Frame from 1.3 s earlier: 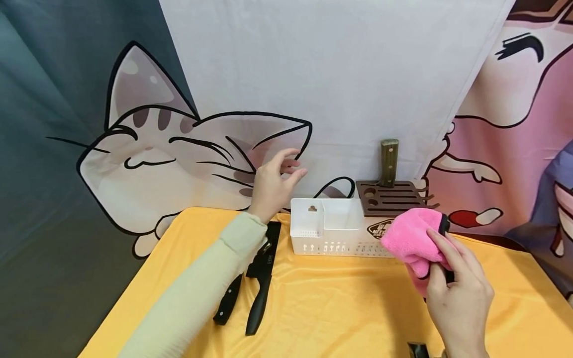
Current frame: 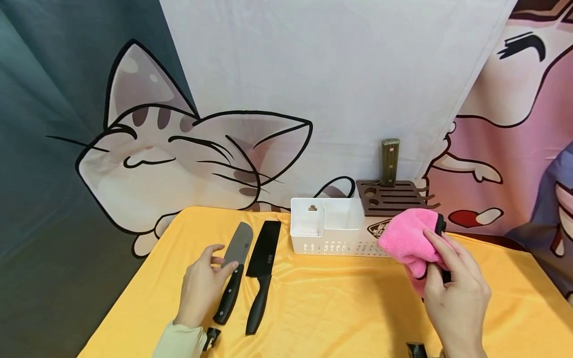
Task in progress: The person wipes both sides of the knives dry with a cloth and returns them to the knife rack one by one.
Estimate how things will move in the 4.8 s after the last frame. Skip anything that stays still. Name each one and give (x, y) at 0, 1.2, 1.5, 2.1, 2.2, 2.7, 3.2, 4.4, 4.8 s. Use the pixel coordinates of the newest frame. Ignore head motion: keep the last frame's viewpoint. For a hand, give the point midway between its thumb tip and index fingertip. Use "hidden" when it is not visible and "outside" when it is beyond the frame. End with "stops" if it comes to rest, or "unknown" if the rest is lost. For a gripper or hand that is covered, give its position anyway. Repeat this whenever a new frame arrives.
pink cloth with black trim: (411, 242) (408, 242) (407, 242) (406, 241) (405, 241) (402, 242) (389, 244) (336, 278) (322, 288)
steel knife with black riveted handle: (236, 266) (237, 264) (236, 261) (229, 252) (229, 248) (244, 237) (267, 235) (318, 271) (331, 269)
left hand: (228, 255) (227, 297) (225, 289) (218, 279) (219, 275) (235, 268) (257, 268) (297, 297) (300, 299)
right hand: (437, 246) (433, 246) (432, 246) (431, 246) (430, 245) (425, 246) (408, 250) (346, 286) (328, 292)

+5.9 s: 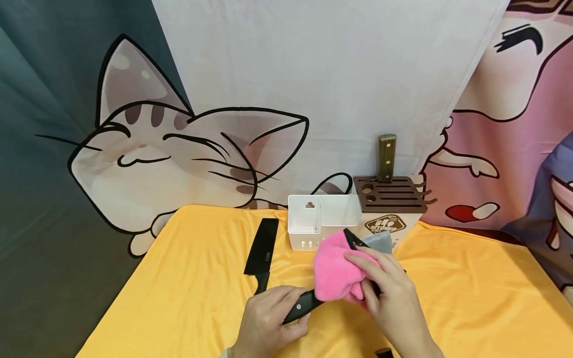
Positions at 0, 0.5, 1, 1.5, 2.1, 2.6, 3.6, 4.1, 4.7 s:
pink cloth with black trim: (342, 266) (369, 252) (373, 251) (361, 268) (341, 283) (333, 284) (334, 272) (354, 259) (381, 250)
steel knife with black riveted handle: (326, 286) (333, 275) (326, 268) (323, 264) (322, 268) (322, 275) (324, 282) (330, 280) (333, 276)
left hand: (304, 305) (304, 302) (300, 298) (296, 296) (299, 297) (301, 301) (305, 302) (303, 302) (298, 302)
right hand: (355, 266) (386, 253) (391, 257) (372, 274) (348, 286) (339, 283) (345, 268) (369, 255) (401, 250)

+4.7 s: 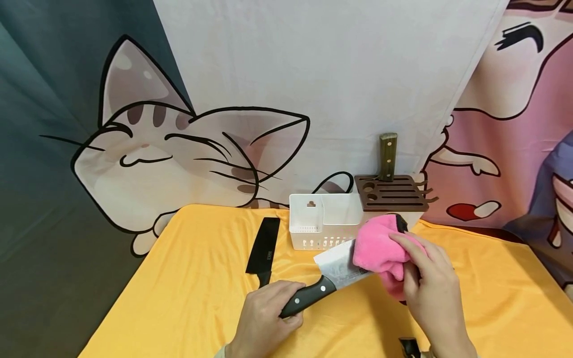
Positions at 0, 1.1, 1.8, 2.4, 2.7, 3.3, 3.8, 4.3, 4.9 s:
pink cloth with black trim: (382, 249) (390, 241) (354, 259) (327, 280) (324, 281) (331, 276) (349, 258) (367, 249) (374, 246)
steel knife with black riveted handle: (335, 274) (322, 261) (323, 266) (317, 260) (319, 263) (323, 271) (328, 272) (332, 273) (325, 266)
left hand: (300, 300) (299, 289) (294, 289) (293, 286) (295, 289) (298, 295) (301, 299) (301, 298) (295, 293)
right hand: (402, 249) (415, 246) (370, 260) (334, 282) (330, 283) (341, 270) (363, 254) (383, 249) (391, 248)

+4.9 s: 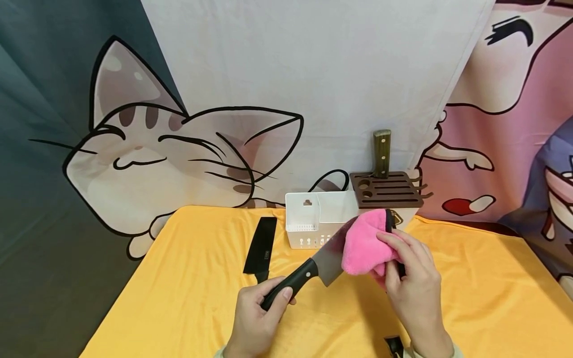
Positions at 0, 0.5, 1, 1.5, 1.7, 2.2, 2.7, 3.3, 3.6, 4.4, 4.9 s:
pink cloth with black trim: (370, 244) (360, 253) (346, 268) (336, 282) (333, 287) (337, 287) (341, 276) (361, 256) (372, 248) (377, 247) (369, 253)
steel knife with black riveted handle: (321, 265) (315, 259) (313, 256) (313, 256) (316, 258) (319, 261) (326, 273) (330, 274) (330, 272) (325, 267) (319, 262)
left hand: (292, 292) (286, 285) (285, 284) (288, 285) (290, 287) (294, 292) (301, 301) (300, 301) (299, 299) (295, 295) (290, 291)
right hand: (386, 245) (369, 255) (355, 272) (343, 284) (342, 285) (345, 280) (349, 268) (377, 252) (389, 248) (393, 247) (382, 254)

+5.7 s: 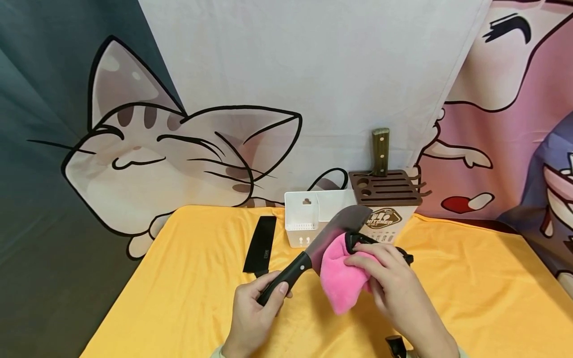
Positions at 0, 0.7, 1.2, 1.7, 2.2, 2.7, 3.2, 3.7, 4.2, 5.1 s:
pink cloth with black trim: (346, 271) (349, 283) stops
steel knife with black riveted handle: (313, 256) (310, 252) (309, 254) (302, 250) (296, 237) (273, 240) (279, 202) (322, 154) (370, 135) (388, 144)
left hand: (287, 283) (284, 281) (277, 282) (263, 271) (252, 257) (252, 233) (269, 184) (316, 124) (370, 100) (392, 107)
right hand: (356, 270) (358, 280) (365, 277) (365, 277) (366, 277) (365, 277) stops

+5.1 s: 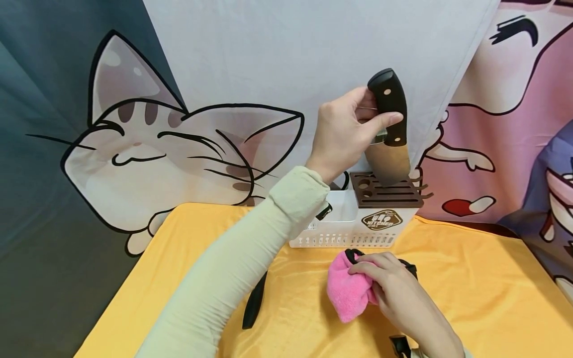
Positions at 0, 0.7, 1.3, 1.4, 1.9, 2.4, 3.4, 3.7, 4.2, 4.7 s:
steel knife with black riveted handle: (391, 146) (397, 157) (398, 167) (400, 171) stops
left hand: (396, 108) (400, 114) (403, 122) (406, 126) (410, 137) (411, 148) (337, 142) (295, 164) (258, 217) (258, 268)

